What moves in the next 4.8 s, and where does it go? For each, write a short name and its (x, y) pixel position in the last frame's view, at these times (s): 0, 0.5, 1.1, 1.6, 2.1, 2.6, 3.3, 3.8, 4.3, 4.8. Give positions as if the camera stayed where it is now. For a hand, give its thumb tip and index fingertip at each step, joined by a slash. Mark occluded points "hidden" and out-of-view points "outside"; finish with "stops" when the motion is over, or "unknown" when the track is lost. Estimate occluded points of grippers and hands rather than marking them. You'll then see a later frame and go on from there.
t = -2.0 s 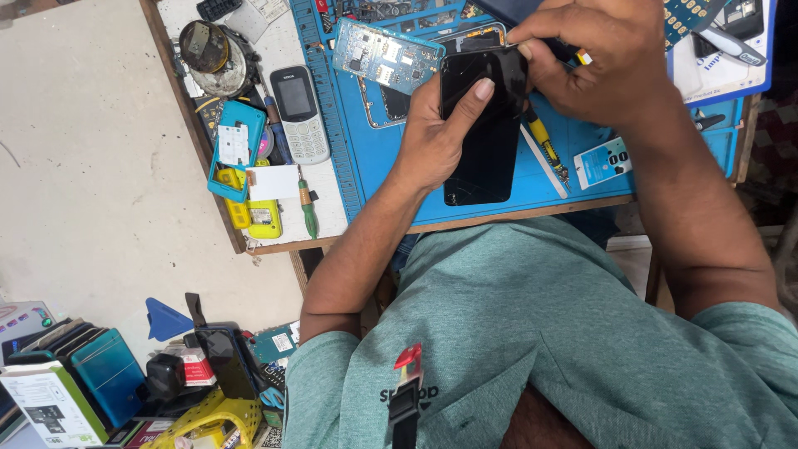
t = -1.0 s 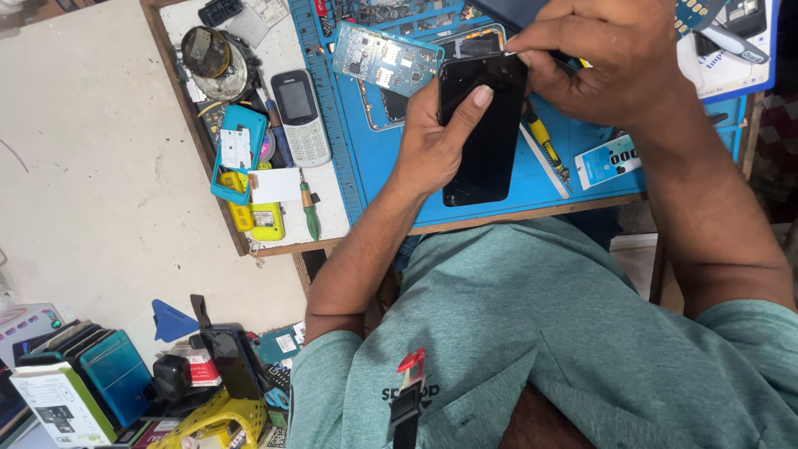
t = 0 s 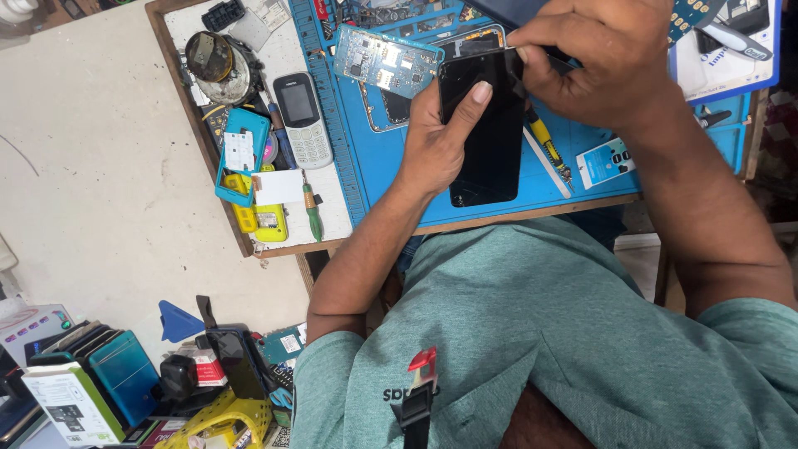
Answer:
black cracked smartphone screen: (481, 127) (486, 127) (485, 126) (488, 124) (489, 125) (489, 124) (486, 117) (485, 116) (480, 106) (467, 97)
thin dark-handled pry tool: (559, 55) (559, 53) (557, 51) (557, 56) (559, 65) (558, 66) (552, 61) (546, 61) (539, 69) (530, 76)
left hand: (485, 88)/(505, 78) (485, 90)/(500, 83) (481, 91)/(493, 91) (483, 89)/(495, 82) (485, 86)/(495, 91) (485, 89)/(492, 96) (476, 84)/(490, 85) (471, 82)/(485, 83) (464, 79)/(480, 71) (449, 72)/(465, 69)
right hand: (524, 46)/(527, 39) (525, 37)/(533, 38) (535, 36)/(535, 37) (529, 39)/(536, 36) (531, 37)/(534, 36) (526, 40)/(539, 36) (519, 37)/(528, 30) (516, 41)/(527, 34) (506, 47)/(517, 43) (503, 55)/(510, 54)

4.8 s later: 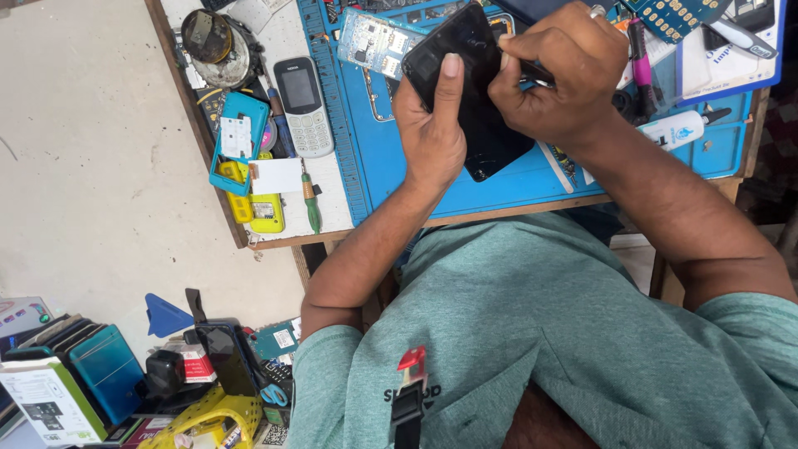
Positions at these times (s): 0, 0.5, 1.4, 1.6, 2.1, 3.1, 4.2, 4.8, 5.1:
black cracked smartphone screen: (470, 91) (438, 81) (412, 79) (405, 80) (406, 81) (403, 100) (361, 90) (458, 103) (461, 92)
thin dark-handled pry tool: (535, 71) (516, 87) (510, 105) (509, 103) (514, 95) (552, 56) hidden hidden hidden
left hand: (452, 66)/(468, 62) (406, 59)/(423, 48) (372, 52)/(398, 63) (365, 51)/(384, 43) (370, 56)/(384, 46) (361, 64)/(386, 36) (288, 58)/(325, 35) (433, 36)/(492, 26) (447, 31)/(492, 21)
right hand: (507, 49)/(514, 47) (496, 73)/(496, 69) (488, 86)/(489, 84) (490, 87)/(483, 80) (491, 85)/(491, 80) (527, 44)/(529, 41) outside (783, 19)/outside (682, 50)/outside

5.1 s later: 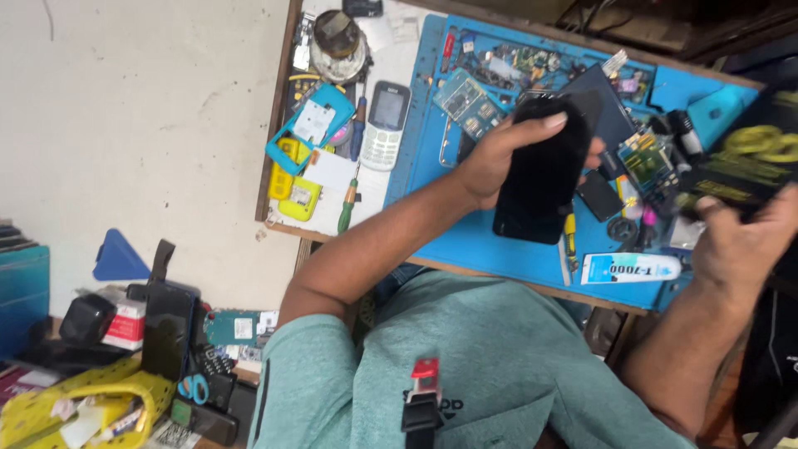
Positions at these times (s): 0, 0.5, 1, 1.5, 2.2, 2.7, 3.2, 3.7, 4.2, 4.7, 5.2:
black cracked smartphone screen: (546, 167) (533, 167) (526, 141) (492, 124) (531, 139) (550, 162) (544, 147) (535, 140) (509, 139) (527, 137) (547, 146)
black Meibo 6D+ backing card: (752, 150) (764, 187) outside outside outside (705, 170) (661, 143) (662, 147) (644, 142) (649, 155) (689, 172)
left hand: (560, 118)/(589, 125) (536, 126)/(572, 121) (439, 97)/(547, 92) (402, 93)/(504, 67) (456, 93)/(549, 92) (482, 111)/(574, 106) (472, 91)/(564, 84) (470, 87)/(566, 85) (449, 81)/(535, 89) (479, 71)/(554, 79) (496, 85)/(574, 89)
right hand: (708, 199)/(739, 159) (709, 200)/(735, 192) outside outside outside (613, 170)/(621, 163) (588, 159)/(601, 138) (578, 160)/(597, 140) (553, 158)/(571, 147) (567, 153)/(601, 137) (593, 166)/(626, 145)

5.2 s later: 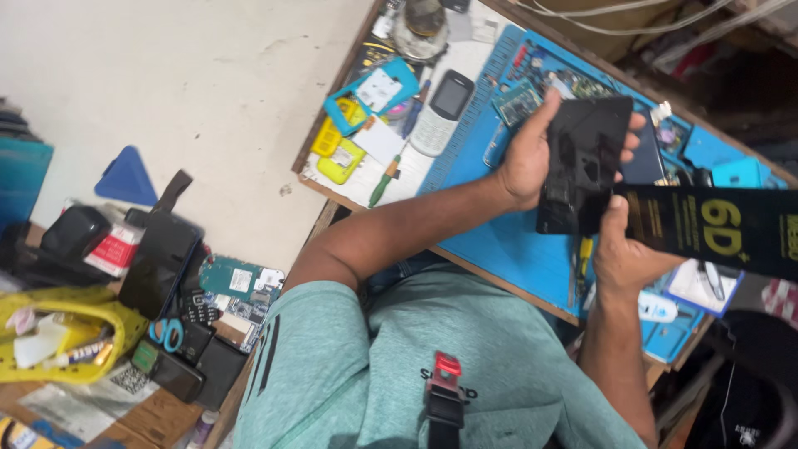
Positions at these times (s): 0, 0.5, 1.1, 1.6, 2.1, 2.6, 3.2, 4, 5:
black cracked smartphone screen: (582, 165) (594, 146) (595, 160) (598, 162) (598, 166) (593, 168) (595, 172) (594, 179) (607, 199)
black Meibo 6D+ backing card: (719, 229) (746, 202) (717, 227) (715, 228) (683, 246) (682, 249) (689, 244) (665, 272) (706, 247)
left hand: (548, 85)/(629, 111) (538, 84)/(635, 105) (544, 101)/(632, 129) (552, 96)/(634, 144) (550, 102)/(634, 147) (546, 106)/(628, 149) (549, 110)/(625, 153) (549, 123)/(630, 152) (581, 148)/(632, 179)
right hand: (620, 199)/(660, 186) (630, 186)/(647, 179) (623, 204)/(638, 199) (622, 203)/(634, 201) (612, 205)/(630, 201) (619, 202)/(634, 201) (619, 201)/(629, 200) (628, 202)/(638, 206) (658, 189)/(671, 194)

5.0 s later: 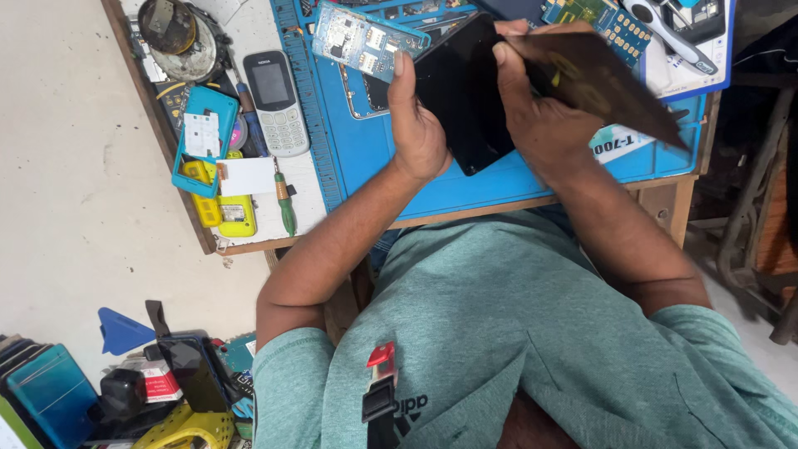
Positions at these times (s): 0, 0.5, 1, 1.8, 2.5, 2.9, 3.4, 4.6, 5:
black cracked smartphone screen: (468, 94) (480, 102) (487, 109) (491, 124) (492, 125) (491, 128) (487, 129) (454, 101) (425, 113)
black Meibo 6D+ backing card: (596, 85) (612, 91) (666, 49) (640, 37) (607, 28) (614, 35) (606, 32) (527, 43) (442, 55)
left hand: (400, 57)/(482, 51) (418, 65)/(484, 56) (430, 74)/(514, 68) (459, 71)/(535, 85) (458, 62)/(537, 74) (462, 64)/(536, 80) (454, 57)/(533, 70) (506, 130)/(468, 100) (469, 129)/(436, 114)
right hand: (508, 49)/(525, 45) (517, 44)/(529, 39) (529, 48)/(540, 35) (538, 55)/(542, 54) (554, 57)/(560, 54) (551, 68)/(563, 51) (559, 67)/(567, 62) (510, 84)/(511, 81) (460, 108)/(462, 107)

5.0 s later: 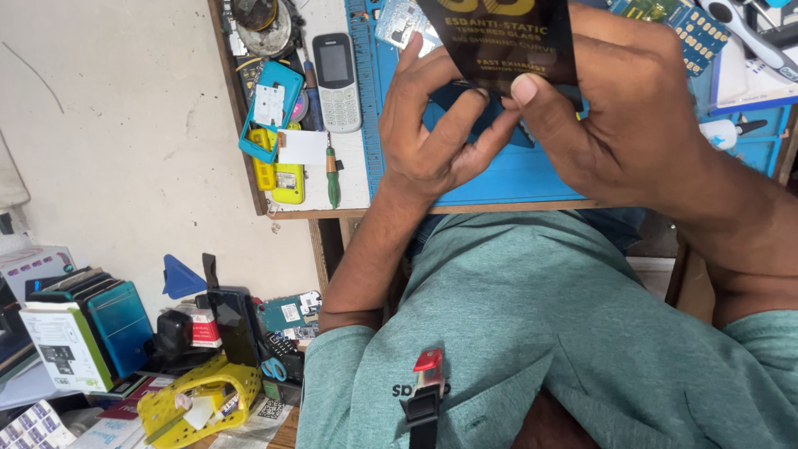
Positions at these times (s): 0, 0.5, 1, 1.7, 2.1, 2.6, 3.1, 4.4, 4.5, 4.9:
black cracked smartphone screen: (480, 90) (474, 85) (489, 97) (488, 82) (482, 89) (475, 92) (474, 91) (454, 106) (453, 103) (450, 96)
black Meibo 6D+ backing card: (501, 25) (484, 23) (517, 27) (650, 58) (473, 227) (453, 206) (445, 222) (463, 236) (461, 228) (469, 232)
left hand: (524, 109)/(490, 90) (523, 104)/(486, 93) (519, 102)/(486, 92) (507, 92)/(466, 86) (497, 103)/(461, 80) (484, 105)/(455, 83) (489, 118)/(452, 86) (486, 125)/(440, 109) (487, 126)/(441, 107) (449, 156)/(445, 105)
right hand: (514, 79)/(517, 81) (496, 78)/(516, 66) (518, 72)/(524, 61) (531, 99)/(548, 68) (510, 145)/(516, 138) (485, 156)/(499, 140) (478, 149)/(483, 133) (473, 151)/(472, 131) (473, 145)/(471, 127) (476, 143)/(475, 123)

